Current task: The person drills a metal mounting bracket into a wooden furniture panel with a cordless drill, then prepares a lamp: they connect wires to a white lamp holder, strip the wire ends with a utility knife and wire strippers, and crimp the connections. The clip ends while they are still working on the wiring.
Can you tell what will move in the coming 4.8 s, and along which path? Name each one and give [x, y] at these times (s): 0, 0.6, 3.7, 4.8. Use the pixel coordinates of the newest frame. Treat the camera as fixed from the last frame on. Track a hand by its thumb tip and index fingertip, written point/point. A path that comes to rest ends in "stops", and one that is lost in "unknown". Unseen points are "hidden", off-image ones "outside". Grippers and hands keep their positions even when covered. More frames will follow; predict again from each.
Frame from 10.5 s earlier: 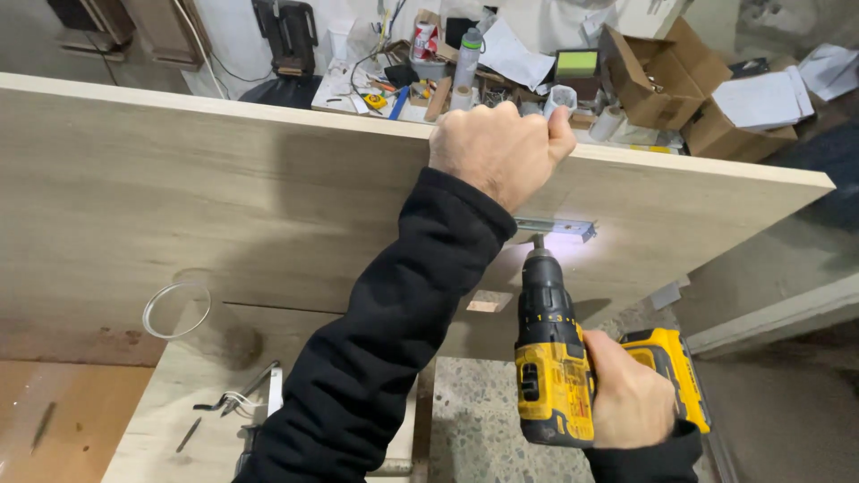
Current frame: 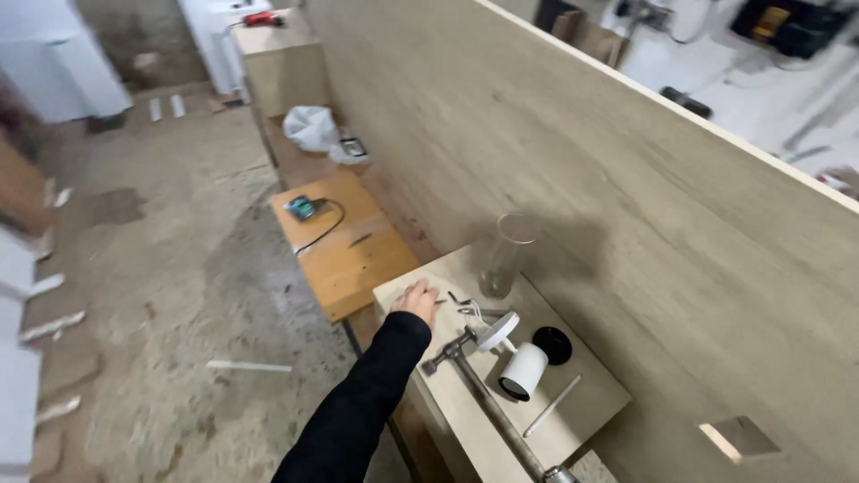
yellow and black cordless drill: hidden outside outside [378, 393]
short screwdriver bit: [439, 302] [474, 329] [472, 463] [395, 301]
left hand: [436, 307]/[435, 299] [471, 317]/[482, 328] outside [379, 373]/[406, 305]
right hand: [504, 458]/[519, 482] [521, 437]/[523, 462] unknown

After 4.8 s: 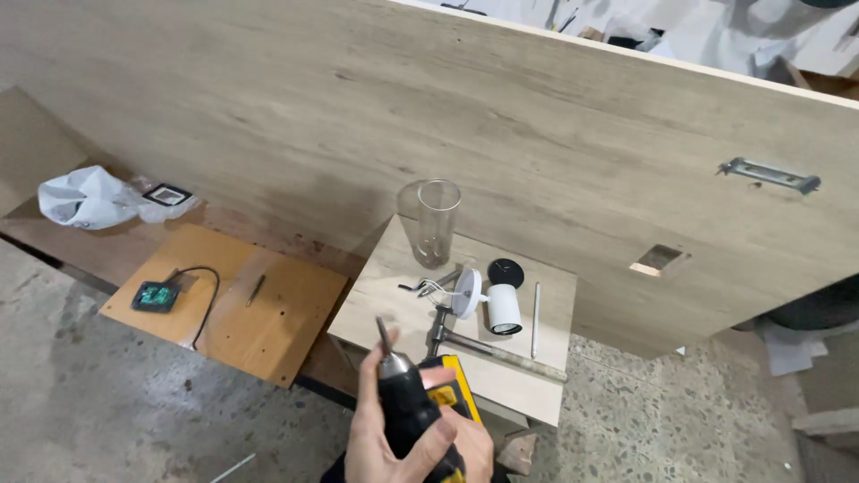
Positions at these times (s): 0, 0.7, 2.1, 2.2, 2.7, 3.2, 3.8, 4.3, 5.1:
yellow and black cordless drill: [423, 423] [370, 289] stops
white spotlight lamp with wires: [486, 301] [487, 301] [524, 405] [532, 416] [535, 435] [523, 429] [525, 413] [526, 411] [535, 397]
short screwdriver bit: [383, 334] [375, 207] [389, 206] stops
left hand: [447, 413]/[413, 335] [391, 255]/[384, 226] [534, 385]/[532, 380] [541, 393]/[536, 388] [547, 404]/[545, 401] [546, 395]/[538, 396] [540, 353]/[550, 362] [545, 344]/[547, 354] [562, 343]/[561, 339]
right hand: [437, 420]/[429, 395] [489, 312]/[526, 288] [510, 446]/[514, 407] [522, 456]/[529, 407] [550, 423]/[556, 391] [567, 384]/[567, 375] [550, 363]/[549, 349] [552, 377]/[564, 353] [575, 338]/[570, 319]

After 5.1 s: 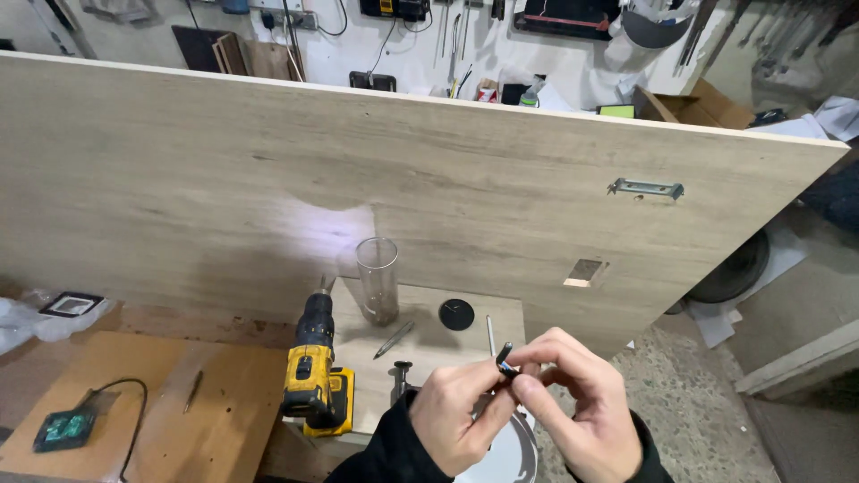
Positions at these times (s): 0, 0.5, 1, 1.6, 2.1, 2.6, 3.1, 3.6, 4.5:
white spotlight lamp with wires: [501, 453] [502, 467] [504, 478] outside outside outside outside outside outside
left hand: [514, 389]/[513, 385] [520, 402]/[516, 381] [511, 397]/[513, 384] [526, 413]/[517, 406] [524, 422]/[517, 419] [528, 424]/[520, 414] [534, 429]/[528, 418] [540, 433]/[529, 423] [527, 424]/[521, 425]
right hand: [526, 380]/[517, 362] [531, 406]/[531, 399] [531, 416]/[533, 414] [535, 419]/[558, 403] [539, 422]/[552, 398] [547, 423]/[548, 406] [553, 420]/[553, 412] [562, 421]/[556, 423] [541, 444]/[536, 434]

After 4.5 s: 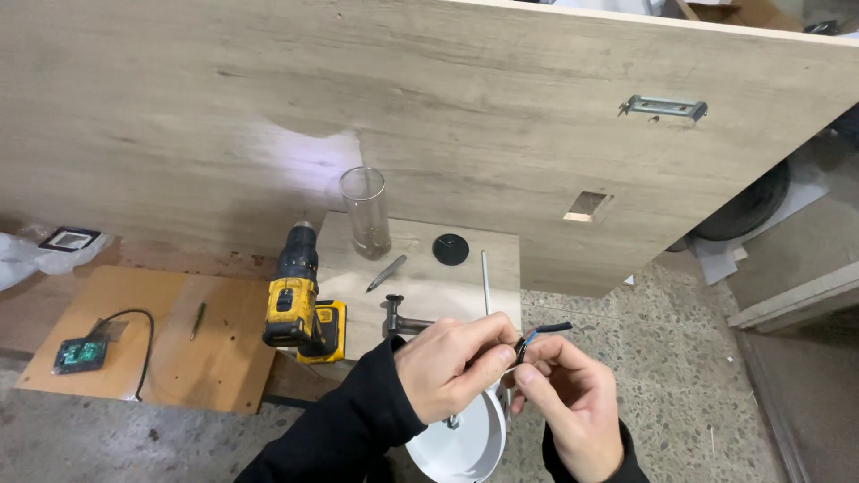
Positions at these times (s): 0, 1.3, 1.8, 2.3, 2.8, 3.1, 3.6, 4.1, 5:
white spotlight lamp with wires: [459, 435] [460, 441] [469, 438] [474, 444] [477, 458] [443, 457] [401, 464] outside outside
left hand: [509, 356]/[504, 357] [505, 364]/[504, 361] [507, 364]/[510, 364] [509, 371]/[511, 376] [506, 383]/[507, 386] [445, 372]/[453, 377] [347, 414]/[360, 418] outside outside
right hand: [525, 374]/[522, 364] [506, 390]/[520, 393] [520, 394]/[519, 385] [528, 393]/[528, 392] [540, 373]/[546, 367] [501, 445]/[483, 392] [440, 441]/[434, 435] outside unknown

